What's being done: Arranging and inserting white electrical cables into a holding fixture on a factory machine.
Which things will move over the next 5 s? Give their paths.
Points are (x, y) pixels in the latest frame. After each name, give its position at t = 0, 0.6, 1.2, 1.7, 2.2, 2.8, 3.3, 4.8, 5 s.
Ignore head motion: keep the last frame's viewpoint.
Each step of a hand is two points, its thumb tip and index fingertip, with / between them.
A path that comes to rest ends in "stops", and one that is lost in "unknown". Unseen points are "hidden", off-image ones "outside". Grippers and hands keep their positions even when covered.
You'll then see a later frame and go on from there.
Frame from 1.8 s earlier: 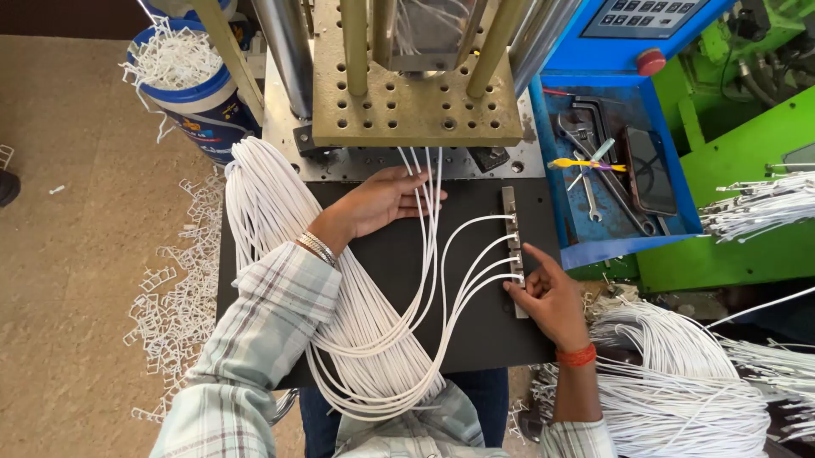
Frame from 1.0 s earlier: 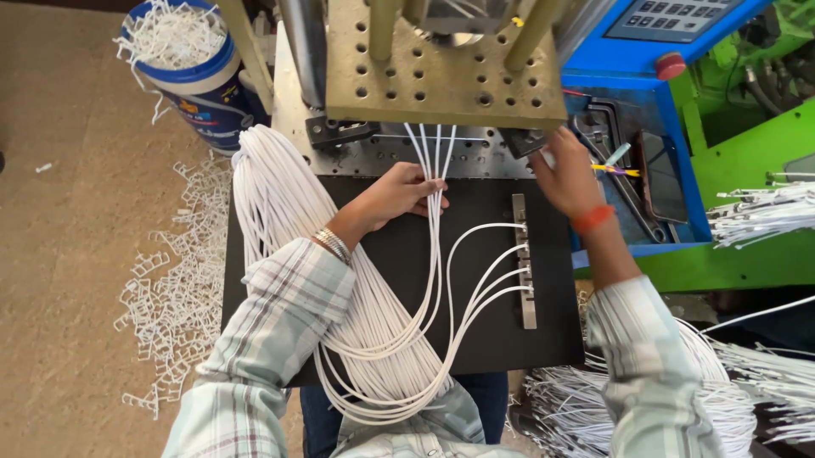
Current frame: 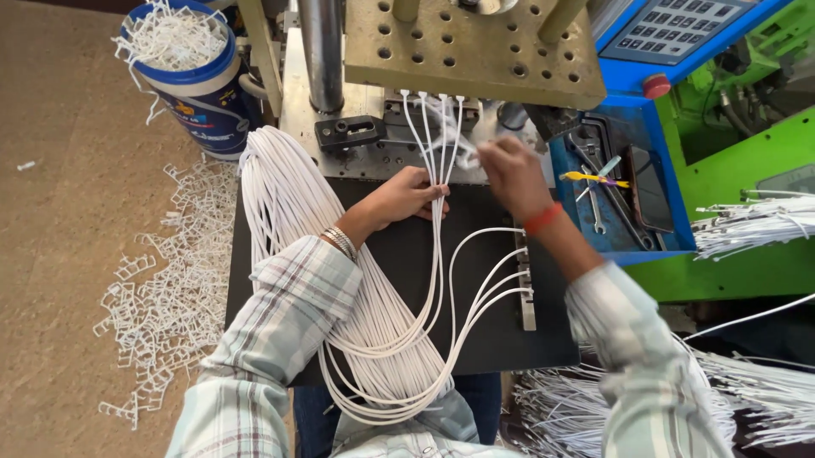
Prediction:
slotted metal fixture bar: (523, 270) (523, 270) (523, 270) (523, 270) (523, 270) (540, 254) (464, 98) hidden hidden
slotted metal fixture bar: (433, 97) (433, 97) (433, 97) (514, 158) (537, 224) (552, 231) stops
set of four white cables: (437, 235) (441, 232) (436, 225) (405, 274) (187, 411) hidden hidden hidden hidden
set of four white cables: (456, 343) (456, 343) (456, 343) (456, 343) (456, 343) (481, 335) (446, 241) stops
left hand: (447, 186)/(446, 196) (450, 187)/(449, 193) (443, 175)/(446, 191) (400, 301)/(407, 319) (150, 359)/(141, 382) (508, 271)/(501, 278) (454, 227)/(461, 256) (422, 106)/(408, 123) (432, 119)/(425, 108)
right hand: (479, 155)/(480, 152) (433, 186)/(404, 149) (477, 67)/(477, 54) (546, 189)/(548, 193) (560, 266)/(567, 252) (567, 288)/(573, 273) (514, 118)/(512, 109) (436, 88)/(438, 67) (438, 93)/(443, 75)

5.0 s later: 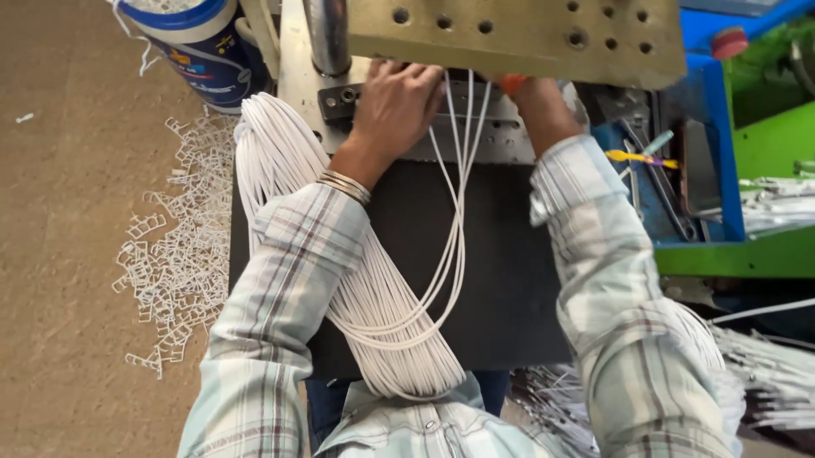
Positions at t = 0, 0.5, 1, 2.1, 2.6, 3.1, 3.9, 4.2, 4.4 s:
set of four white cables: hidden hidden hidden hidden hidden (339, 349) (350, 391) (371, 429) (381, 453)
left hand: (446, 90)/(440, 76) (438, 65)/(468, 45) (458, 8)/outside (343, 334)/(348, 326) (370, 372)/(366, 364) (354, 366)/(354, 356) (355, 384)/(364, 389) (333, 390)/(344, 395) (312, 398)/(326, 402)
right hand: (457, 53)/(465, 30) (505, 217)/(519, 173) (534, 309)/(546, 289) (530, 343)/(545, 298) (573, 272)/(572, 260) (485, 344)/(489, 331) (384, 404)/(379, 377) (416, 430)/(438, 425) outside/(459, 453)

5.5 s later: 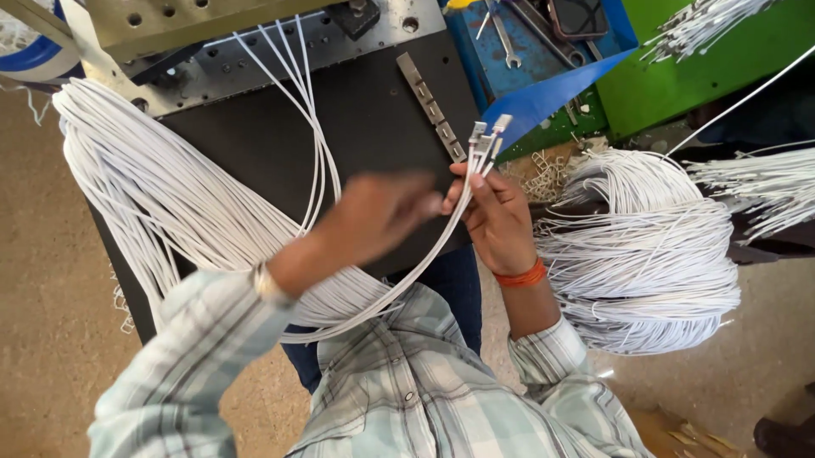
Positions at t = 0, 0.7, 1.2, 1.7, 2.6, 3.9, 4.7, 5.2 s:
slotted metal fixture bar: (432, 108) (432, 108) (432, 108) (432, 108) (432, 108) (432, 108) (441, 144) (427, 149)
set of four white cables: (427, 261) (451, 249) (451, 246) (452, 249) (414, 261) (378, 242) (371, 257) (369, 255)
left hand: (436, 204)/(419, 204) (414, 78)/(422, 74) (510, 159)/(502, 128) (443, 104)/(435, 101) (445, 120)/(451, 118) (467, 155)/(460, 153) (305, 105)/(270, 112) (282, 71)/(299, 67)
right hand: (482, 176)/(457, 169) (502, 178)/(484, 172) (497, 182)/(490, 163) (508, 174)/(489, 168) (505, 174)/(488, 156) (500, 177)/(473, 178) (461, 182)/(466, 154) (442, 162)/(430, 140)

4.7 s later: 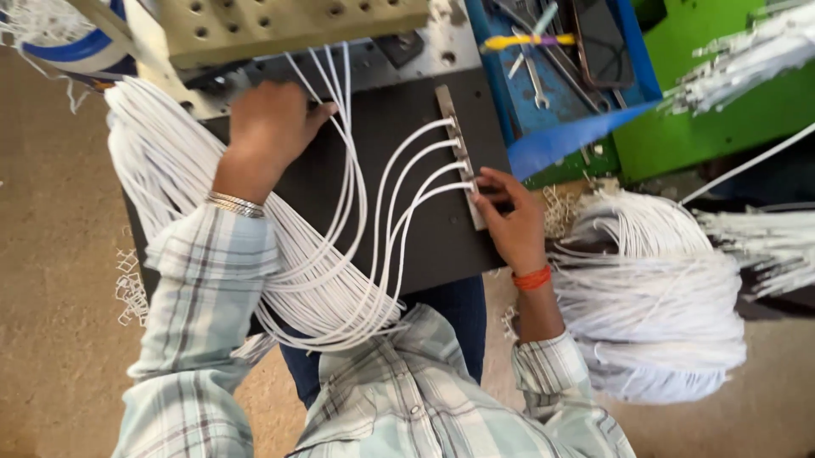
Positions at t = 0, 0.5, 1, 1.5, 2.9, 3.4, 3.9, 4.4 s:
set of four white cables: (352, 172) (350, 151) (343, 148) (349, 153) (350, 156) (350, 153) (346, 151) (345, 148)
left hand: (332, 110)/(298, 114) (315, 76)/(331, 74) (318, 69)/(333, 79) (324, 72)/(342, 85) (327, 75)/(347, 95) (329, 80)/(347, 94) (325, 82)/(340, 99) (325, 80)/(337, 99)
right hand: (478, 195)/(485, 168) (462, 174)/(451, 151) (429, 57)/(428, 56) (427, 64)/(421, 67) (426, 68)/(423, 68) (414, 49)/(413, 43) (350, 9)/outside (324, 5)/(324, 4)

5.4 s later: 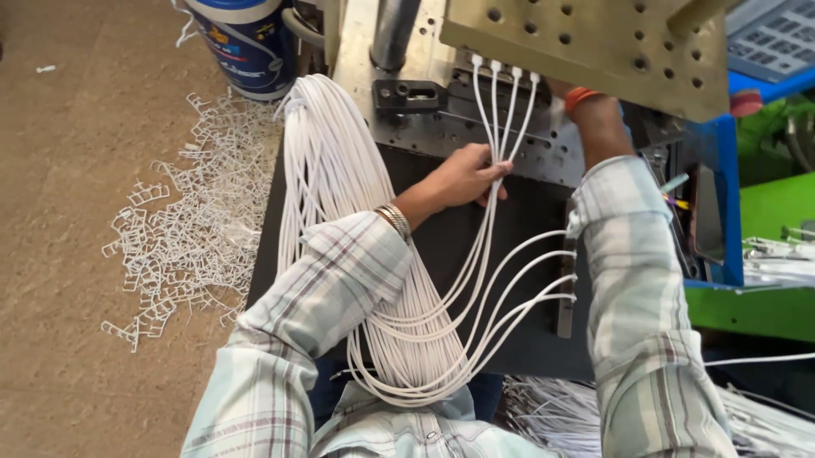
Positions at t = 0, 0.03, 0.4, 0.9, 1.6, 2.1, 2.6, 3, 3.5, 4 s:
slotted metal fixture bar: (503, 69) (503, 69) (510, 57) (596, 175) (604, 236) stops
slotted metal fixture bar: (568, 271) (568, 271) (568, 271) (568, 271) (573, 245) (595, 199) hidden hidden hidden hidden
set of four white cables: (492, 210) (492, 210) (505, 209) (257, 211) hidden hidden hidden hidden hidden hidden
set of four white cables: (484, 333) (484, 333) (484, 333) (484, 333) (484, 333) (507, 329) (512, 222) (484, 253) stops
left hand: (510, 161)/(504, 174) (511, 161)/(504, 174) (524, 154)/(526, 179) (230, 229)/(257, 226) (472, 253)/(469, 227) (515, 333)/(506, 353) (532, 191)/(526, 222) (499, 107)/(479, 91) (489, 94)/(474, 102) (487, 98)/(500, 73)
right hand: (549, 51)/(556, 38) (546, 50)/(554, 38) (570, 63)/(573, 67) (625, 211)/(626, 217) (562, 290)/(583, 273) (634, 234)/(636, 216) (557, 84)/(563, 68) (555, 112)/(551, 92) (522, 68)/(525, 47) (531, 85)/(535, 68)

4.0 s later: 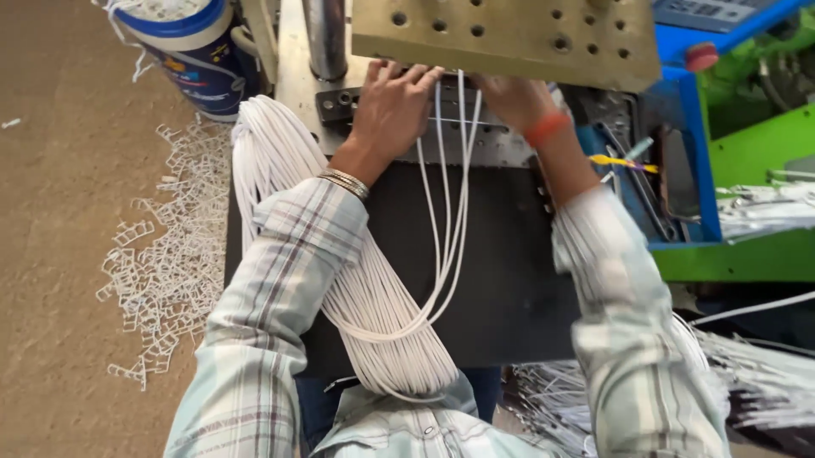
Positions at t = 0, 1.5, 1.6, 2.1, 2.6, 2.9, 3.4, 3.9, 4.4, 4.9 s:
slotted metal fixture bar: (545, 197) (545, 197) (545, 197) (541, 226) stops
set of four white cables: hidden hidden hidden (343, 351) (356, 394) (395, 398) (535, 308) (525, 312) (529, 335) (518, 331)
left hand: (426, 91)/(435, 64) (322, 331)/(329, 328) (353, 366)/(355, 350) (361, 365)/(360, 356) (347, 377)/(361, 376) (360, 364)/(378, 373) (552, 318)/(551, 303) (499, 330)/(480, 333) (583, 216)/(584, 204) (547, 198)/(544, 198)
right hand: (470, 71)/(473, 54) (518, 340)/(523, 293) (523, 311)/(545, 270) (557, 269)/(557, 256) (429, 414)/(426, 376) (448, 440)/(435, 423) (560, 313)/(579, 300) (607, 275)/(586, 258) (581, 287)/(558, 274) (591, 286)/(571, 279)

